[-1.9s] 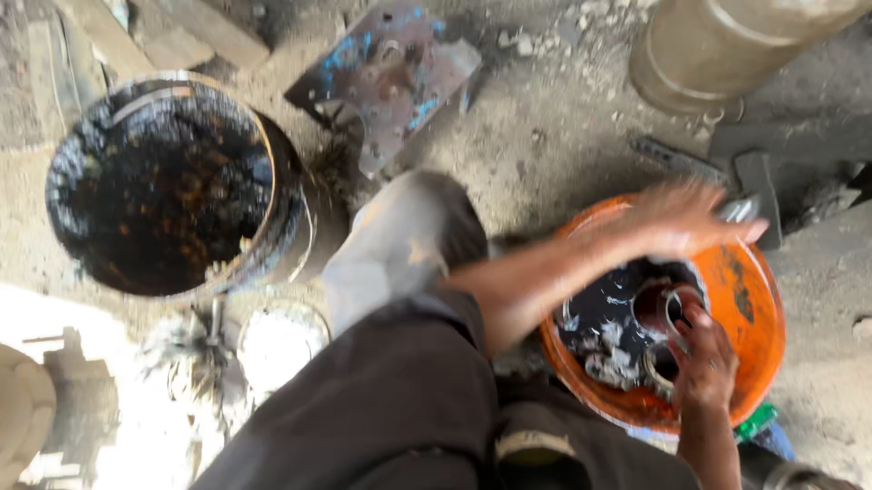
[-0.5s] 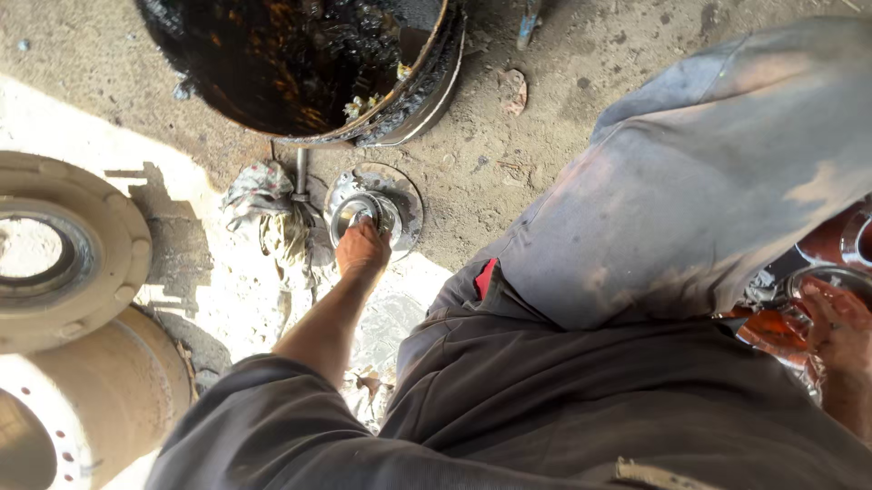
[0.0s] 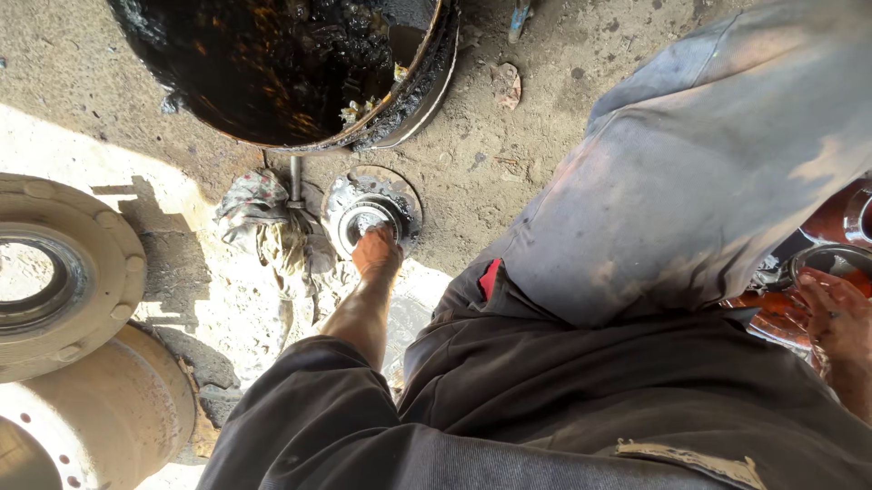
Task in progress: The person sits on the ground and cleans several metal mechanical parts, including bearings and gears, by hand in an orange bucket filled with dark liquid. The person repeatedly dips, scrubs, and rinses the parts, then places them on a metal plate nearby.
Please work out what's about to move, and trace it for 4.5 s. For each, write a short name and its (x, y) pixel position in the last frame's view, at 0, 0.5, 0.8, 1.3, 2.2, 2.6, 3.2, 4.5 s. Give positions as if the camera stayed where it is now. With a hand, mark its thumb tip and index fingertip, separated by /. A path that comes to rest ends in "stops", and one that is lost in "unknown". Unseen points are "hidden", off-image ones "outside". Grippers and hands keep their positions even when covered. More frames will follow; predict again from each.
small roller bearing: (367, 226) (365, 237) (363, 231) (365, 227) (364, 232) (357, 228) (351, 227) outside
left hand: (391, 233)/(387, 241) (405, 229)/(390, 240) (393, 228)/(369, 231) (407, 220)/(391, 227) (405, 231)/(382, 236) (400, 226)/(391, 232) (395, 222)/(373, 232) outside
right hand: (804, 280)/(805, 276) (793, 287)/(790, 282) (792, 288)/(785, 284) (788, 295)/(783, 290) (792, 303)/(786, 298) (786, 295)/(775, 284) (787, 291)/(783, 283) outside

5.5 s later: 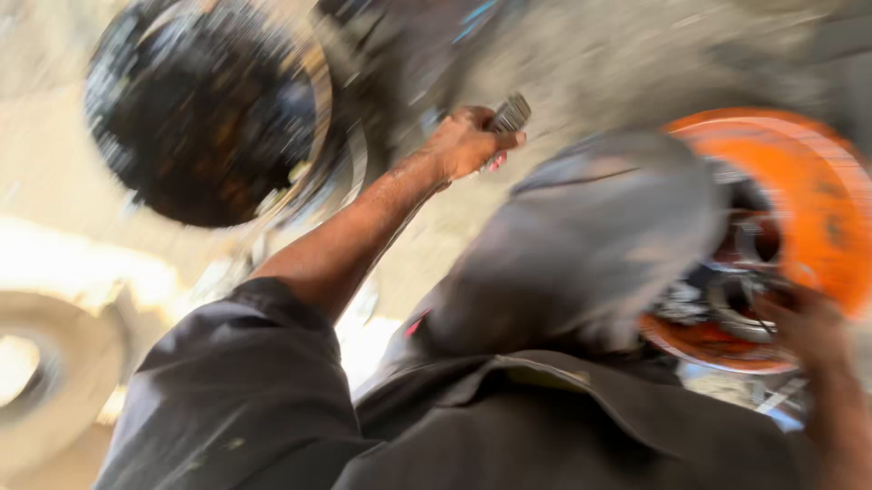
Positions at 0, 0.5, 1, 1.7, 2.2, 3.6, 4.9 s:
small roller bearing: (493, 147) (350, 253) (357, 274) hidden hidden hidden hidden
thin flat metal ring: hidden hidden hidden outside (581, 9) (460, 27) (460, 27)
dirty gray rag: (706, 339) (706, 339) (706, 339) (706, 339) (706, 339) (706, 339) (645, 330)
left hand: (511, 147)/(493, 157) (374, 266)/(364, 273) (381, 282)/(374, 283) outside (565, 7)/(567, 11) (672, 254)/(642, 247) (707, 206)/(699, 251)

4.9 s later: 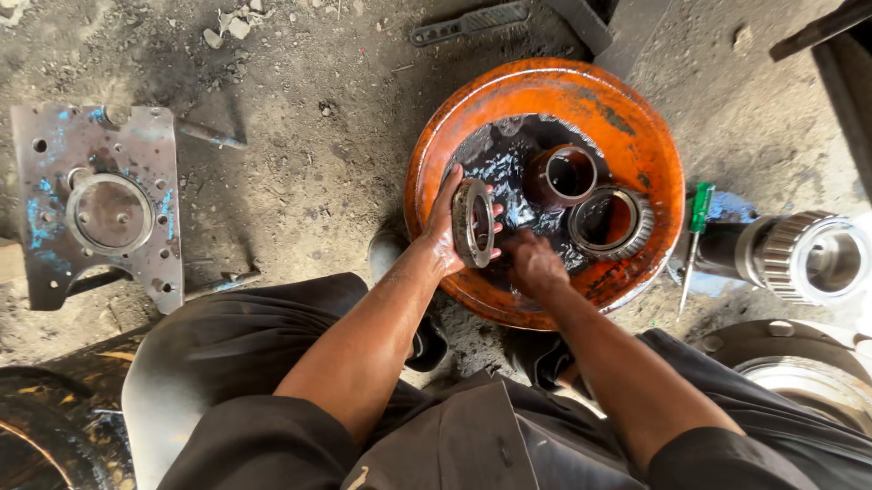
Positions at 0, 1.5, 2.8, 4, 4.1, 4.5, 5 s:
thick metal ring nut: (473, 222) (493, 225) (529, 215) (516, 225) (527, 232) (516, 221) (530, 205)
dirty gray rag: (525, 265) (495, 273) (541, 224) (541, 214) (551, 217) (531, 248) (567, 238)
left hand: (452, 167)/(493, 189) (465, 181)/(495, 194) (527, 173)/(515, 178) (517, 169)/(548, 193) (528, 180)/(550, 200) (523, 184)/(534, 171) (487, 168)/(523, 164)
right hand: (510, 273)/(506, 240) (498, 262)/(506, 234) (568, 184)/(549, 173) (544, 221)/(551, 193) (544, 218)/(550, 199) (520, 233)/(535, 221) (574, 216)/(550, 211)

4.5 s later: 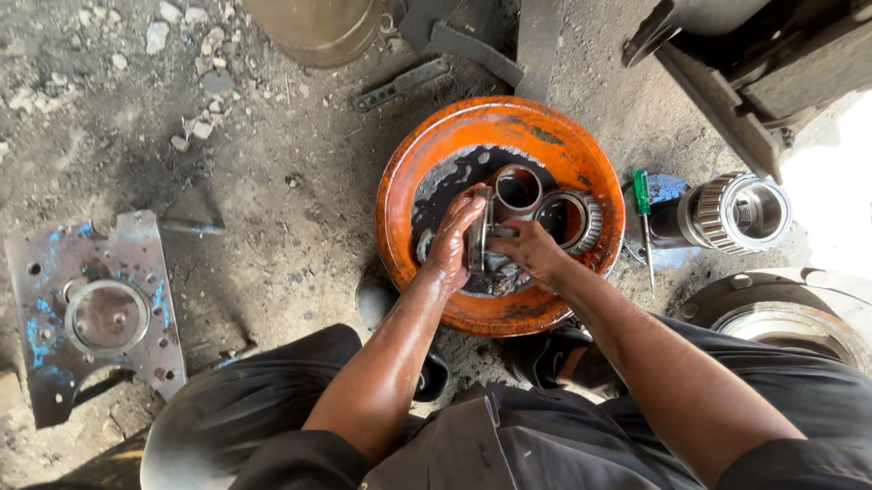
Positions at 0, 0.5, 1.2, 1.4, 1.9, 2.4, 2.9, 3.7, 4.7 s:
thick metal ring nut: (480, 234) (488, 217) (441, 242) (454, 242) (459, 255) (479, 238) (486, 252) (472, 232) (454, 233)
dirty gray rag: (503, 256) (531, 239) (496, 262) (502, 259) (501, 279) (467, 265) (496, 216) (492, 283) (512, 257)
left hand: (476, 200)/(484, 186) (441, 193)/(474, 183) (413, 201)/(451, 206) (417, 199)/(464, 209) (428, 208)/(465, 220) (448, 205)/(489, 218) (462, 206)/(494, 212) (433, 197)/(473, 198) (417, 199)/(445, 211)
right hand: (488, 245)/(500, 230) (531, 218)/(508, 218) (493, 275)/(492, 261) (491, 298)/(485, 266) (492, 294)/(489, 273) (466, 285)/(452, 251) (503, 215)/(503, 212) (492, 301)/(489, 260) (512, 248)/(511, 239)

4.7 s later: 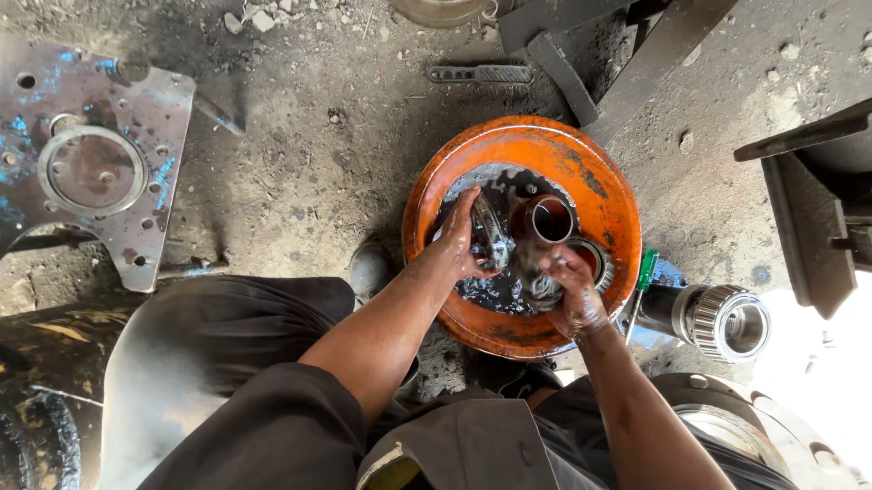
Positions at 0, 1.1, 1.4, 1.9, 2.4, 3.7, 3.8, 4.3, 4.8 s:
thick metal ring nut: (489, 231) (512, 244) (520, 237) (511, 248) hidden (508, 251) (509, 252) (503, 248) (513, 241)
dirty gray rag: (540, 276) (545, 239) (571, 257) (575, 267) (533, 281) (541, 290) (542, 291) (518, 283) (533, 305)
left hand: (474, 183)/(485, 207) (508, 199)/(514, 213) (503, 182)/(509, 213) (503, 200)/(524, 217) (533, 226)/(555, 243) (491, 208)/(499, 224) (492, 209)/(500, 225) (515, 216)/(513, 231) (520, 259)/(516, 259)
right hand: (545, 268)/(543, 259) (534, 237)/(544, 222) (559, 261)/(565, 231) (573, 249)/(565, 211) (540, 234)/(529, 240) (541, 246)/(534, 254) (540, 246)/(533, 255) (524, 259)/(513, 263) (518, 273)/(514, 271)

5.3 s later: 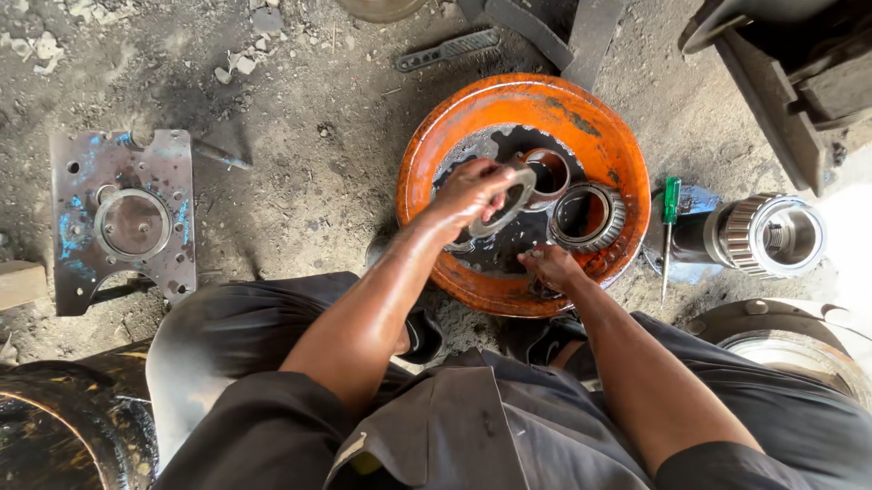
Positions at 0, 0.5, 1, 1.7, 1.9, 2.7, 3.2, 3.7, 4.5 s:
small roller bearing: hidden hidden hidden (298, 465) (298, 465) (328, 466) outside outside (352, 464)
thick metal ring nut: (503, 201) hidden hidden (300, 459) (307, 463) (336, 457) outside outside outside
dirty gray rag: (540, 278) (538, 275) (549, 237) (563, 207) (568, 205) (552, 196) (502, 204) (501, 204) (511, 201)
left hand: (510, 177)/(509, 183) (489, 135)/(475, 141) (157, 271)/(151, 254) (313, 449)/(315, 449) (313, 452)/(322, 452) (361, 425)/(359, 441) outside outside/(344, 483) (349, 480)/outside
right hand: (518, 258)/(534, 253) (512, 252)/(522, 253) (518, 224)/(530, 219) (536, 199)/(552, 182) (533, 197)/(544, 181) (529, 194)/(525, 175) (488, 206)/(456, 204) (489, 206)/(467, 182) (477, 198)/(489, 192)

